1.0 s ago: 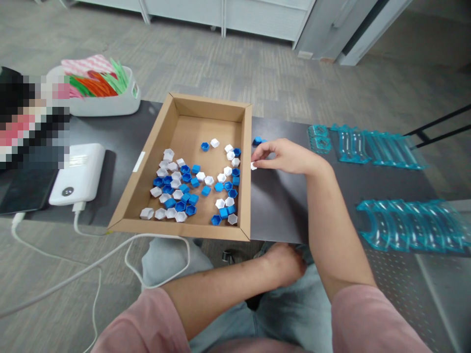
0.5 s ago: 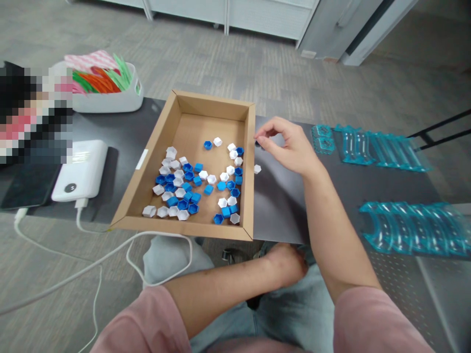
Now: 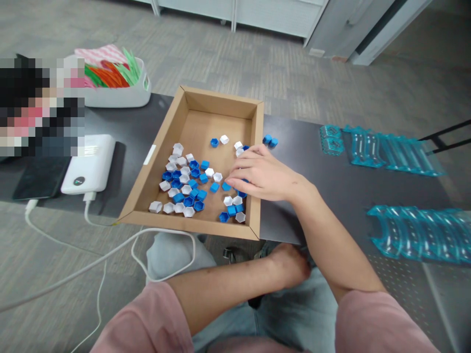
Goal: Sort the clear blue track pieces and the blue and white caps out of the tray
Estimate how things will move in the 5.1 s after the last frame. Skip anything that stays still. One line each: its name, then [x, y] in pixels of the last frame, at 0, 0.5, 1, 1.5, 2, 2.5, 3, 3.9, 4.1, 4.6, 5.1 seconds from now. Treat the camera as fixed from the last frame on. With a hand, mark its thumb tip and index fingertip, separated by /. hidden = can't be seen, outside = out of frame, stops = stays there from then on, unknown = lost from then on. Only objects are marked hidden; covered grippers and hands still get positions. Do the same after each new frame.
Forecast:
white hexagonal cap: [232, 177] [233, 179] [248, 160] [270, 144] [266, 161] [269, 180] stops
blue hexagonal cap: [226, 186] [226, 186] [226, 186] [226, 186] [226, 186] [226, 186] [226, 186] [226, 186] [226, 186] [227, 186] [287, 119]
right hand: [224, 182]/[225, 189] [231, 181]/[232, 190] [239, 165]/[238, 163] [264, 150]/[267, 144] [261, 164]/[262, 161] [264, 156]/[264, 149] [271, 139]/[267, 132] [224, 192]/[226, 195] [223, 193]/[225, 197] [224, 196]/[226, 201] [277, 123]/[273, 115]

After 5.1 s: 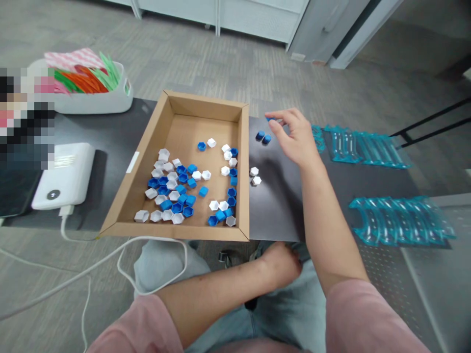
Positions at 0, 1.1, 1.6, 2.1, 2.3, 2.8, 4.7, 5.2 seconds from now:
blue hexagonal cap: [271, 121] [269, 133] stops
white hexagonal cap: [206, 175] [206, 175] [199, 173] [205, 162] [234, 136] [256, 153] [266, 168] [266, 168]
blue hexagonal cap: [203, 191] [203, 191] [203, 191] [203, 191] [203, 191] [203, 191] [196, 194] [285, 129]
right hand: [262, 125]/[258, 118] [206, 188]/[200, 189] [202, 189]/[195, 182] [206, 171]/[195, 162] [224, 146]/[223, 131] [248, 158]/[252, 154] [203, 194]/[198, 197] [276, 137]/[285, 128]

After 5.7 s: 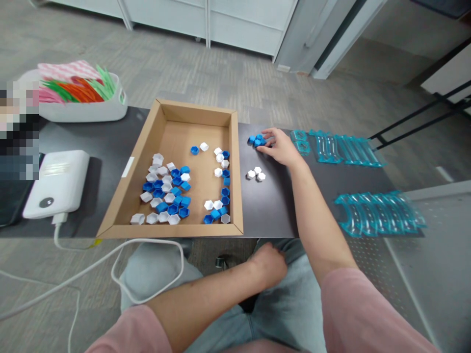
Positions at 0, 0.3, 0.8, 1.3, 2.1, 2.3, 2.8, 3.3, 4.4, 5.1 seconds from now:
blue hexagonal cap: [185, 185] [185, 185] [184, 189] [193, 168] [261, 139] [261, 138] hidden hidden hidden hidden
white hexagonal cap: [219, 173] [219, 173] [219, 173] [219, 173] [219, 173] [219, 173] [218, 173] [216, 163] [249, 167] hidden
left hand: [280, 271]/[277, 271] [287, 269]/[284, 271] [284, 262]/[282, 267] unknown
right hand: [256, 150]/[260, 135] [253, 141]/[258, 128] [187, 192]/[182, 191] [196, 172]/[189, 174] [257, 150]/[253, 131] [255, 145]/[253, 127] [212, 171]/[212, 173] [217, 169]/[212, 168] [243, 167]/[245, 168] [204, 176]/[199, 174]

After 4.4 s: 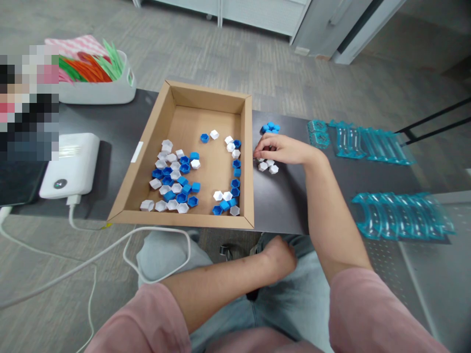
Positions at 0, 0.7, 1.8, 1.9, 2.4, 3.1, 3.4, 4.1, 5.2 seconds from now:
white hexagonal cap: [195, 164] [195, 164] [282, 169] stops
blue hexagonal cap: [196, 187] [196, 187] [196, 187] [196, 187] [196, 188] [299, 136] [281, 134] stops
blue hexagonal cap: [237, 164] [237, 164] [237, 164] [237, 164] [237, 164] [237, 164] [237, 164] [236, 162] [285, 127]
right hand: [255, 158]/[256, 159] [214, 166]/[209, 163] [283, 178]/[285, 161] [285, 177]/[283, 161] [202, 184]/[200, 185] [293, 142]/[290, 132] [283, 141]/[282, 126] [232, 164]/[234, 165] [284, 130]/[286, 127]

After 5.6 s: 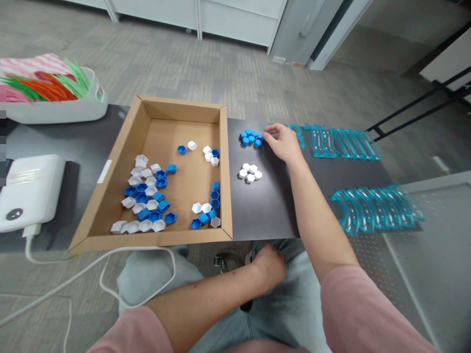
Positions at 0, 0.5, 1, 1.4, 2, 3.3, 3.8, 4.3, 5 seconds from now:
blue hexagonal cap: [261, 138] [256, 146] [255, 147] [253, 145] hidden [252, 144] stops
blue hexagonal cap: [171, 169] [171, 169] [171, 169] [171, 169] [171, 169] [171, 169] [170, 168] [245, 117] [265, 130]
left hand: [277, 274]/[276, 274] [279, 271]/[277, 272] [279, 271]/[276, 271] [280, 271]/[277, 271] [281, 267]/[278, 269] [279, 270]/[277, 270] [282, 263]/[280, 269] [280, 267]/[280, 270] [277, 272]/[276, 272]
right hand: [262, 135]/[262, 133] [256, 140]/[257, 139] [256, 143]/[261, 140] [250, 151]/[259, 142] [197, 149]/[191, 144] [258, 124]/[263, 128] [176, 170]/[169, 166] [233, 125]/[234, 115] [263, 135]/[259, 127]

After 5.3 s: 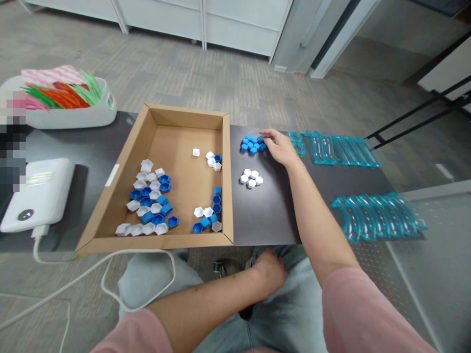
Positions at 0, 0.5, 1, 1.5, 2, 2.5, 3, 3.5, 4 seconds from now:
blue hexagonal cap: [165, 187] [165, 187] [168, 186] [246, 133] [269, 144] [262, 144] [251, 146] stops
blue hexagonal cap: [164, 179] [164, 179] [164, 179] [164, 179] [164, 179] [164, 179] [169, 177] [245, 126] [271, 140]
left hand: [279, 278]/[278, 278] [280, 277]/[279, 280] [284, 268]/[282, 272] [278, 275]/[279, 278] [280, 280]/[279, 279] [279, 280]/[279, 282] [283, 268]/[283, 277] [279, 274]/[280, 279] [279, 279]/[278, 279]
right hand: [263, 141]/[257, 135] [258, 135]/[255, 133] [174, 188]/[164, 188] [239, 131]/[243, 130] [266, 141]/[270, 142] [254, 137]/[256, 138] [174, 180]/[166, 181] [237, 135]/[248, 122] [267, 137]/[268, 137]

